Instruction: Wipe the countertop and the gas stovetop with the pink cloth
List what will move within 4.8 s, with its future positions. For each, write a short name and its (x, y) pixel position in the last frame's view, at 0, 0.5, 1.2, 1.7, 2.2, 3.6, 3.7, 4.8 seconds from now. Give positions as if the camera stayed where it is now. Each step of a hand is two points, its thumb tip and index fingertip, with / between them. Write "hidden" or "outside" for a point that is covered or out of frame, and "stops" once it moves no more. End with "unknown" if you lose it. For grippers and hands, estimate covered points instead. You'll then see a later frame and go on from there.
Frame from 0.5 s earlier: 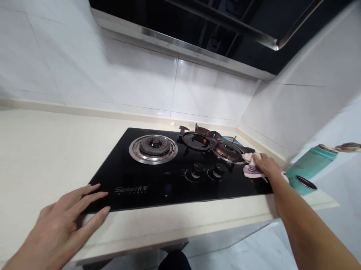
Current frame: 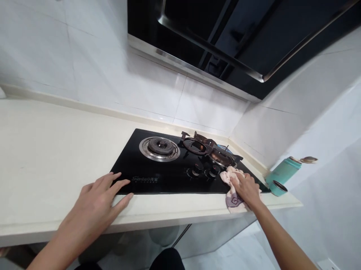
pink cloth with purple trim: (231, 185) (226, 180) (203, 163) (179, 163) (176, 186) (208, 167) (209, 166) (204, 163)
right hand: (232, 180)/(236, 174) (214, 169)/(213, 163) (199, 161)/(200, 156) (174, 163)/(175, 157) (175, 187)/(171, 177) unknown

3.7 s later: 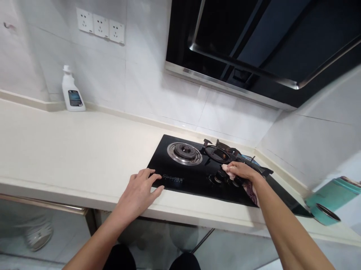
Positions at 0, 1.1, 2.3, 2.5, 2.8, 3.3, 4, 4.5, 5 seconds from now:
pink cloth with purple trim: (232, 175) (226, 171) (195, 164) (188, 169) (209, 191) (269, 203) (224, 197) (163, 187) (194, 198)
left hand: (160, 185)/(160, 179) (161, 186)/(161, 179) (162, 185)/(161, 179) (161, 185)/(160, 178) (161, 185)/(159, 178) (162, 185)/(160, 178) (164, 187)/(162, 179) (162, 180)/(161, 170) (166, 188)/(162, 179)
right hand: (226, 168)/(227, 166) (228, 177)/(226, 172) (188, 174)/(194, 171) (182, 180)/(188, 178) (208, 194)/(210, 187) (272, 199)/(272, 196) (220, 198)/(227, 195) (158, 192)/(163, 188) unknown

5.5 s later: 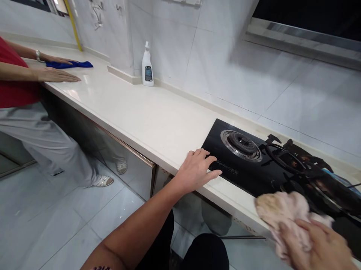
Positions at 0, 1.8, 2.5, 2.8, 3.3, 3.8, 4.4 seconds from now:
pink cloth with purple trim: (287, 220) outside (210, 187) (206, 187) (245, 212) (292, 241) (198, 177)
left hand: (221, 172)/(216, 161) (220, 168)/(214, 160) (218, 162)/(217, 161) (216, 161)/(216, 163) (219, 167)/(217, 162) (220, 169)/(217, 163) (229, 217)/(225, 180)
right hand: (285, 228)/(295, 227) outside (206, 196)/(207, 192) (206, 200)/(207, 196) unknown

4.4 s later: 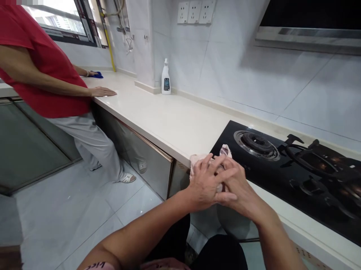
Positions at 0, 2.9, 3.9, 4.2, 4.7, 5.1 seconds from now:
pink cloth with purple trim: (210, 167) (233, 176) (148, 135) (170, 154) (224, 204) (196, 180)
left hand: (239, 200)/(235, 170) (241, 198)/(238, 185) (154, 137)/(147, 132) unknown

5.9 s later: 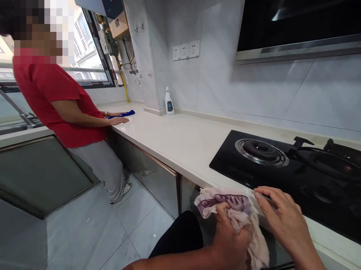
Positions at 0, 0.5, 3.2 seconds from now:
pink cloth with purple trim: (232, 214) (180, 174) (171, 154)
left hand: (247, 230)/(233, 209) (183, 177)/(178, 163) (173, 150)/(172, 146)
right hand: (258, 197)/(254, 195) (257, 196)/(255, 194) (261, 196)/(261, 188)

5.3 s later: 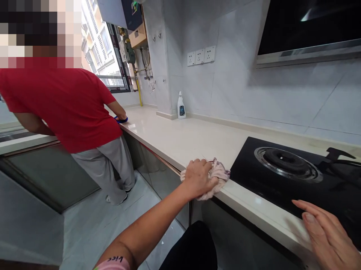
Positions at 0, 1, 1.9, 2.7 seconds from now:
pink cloth with purple trim: (211, 178) (268, 222) (270, 221) (273, 221)
left hand: (215, 177)/(210, 171) (295, 216)/(278, 199) (274, 185)/(267, 187) (233, 175)/(226, 171)
right hand: (303, 216)/(293, 204) (307, 214)/(298, 206) (283, 213)/(294, 202) (290, 213)/(302, 194)

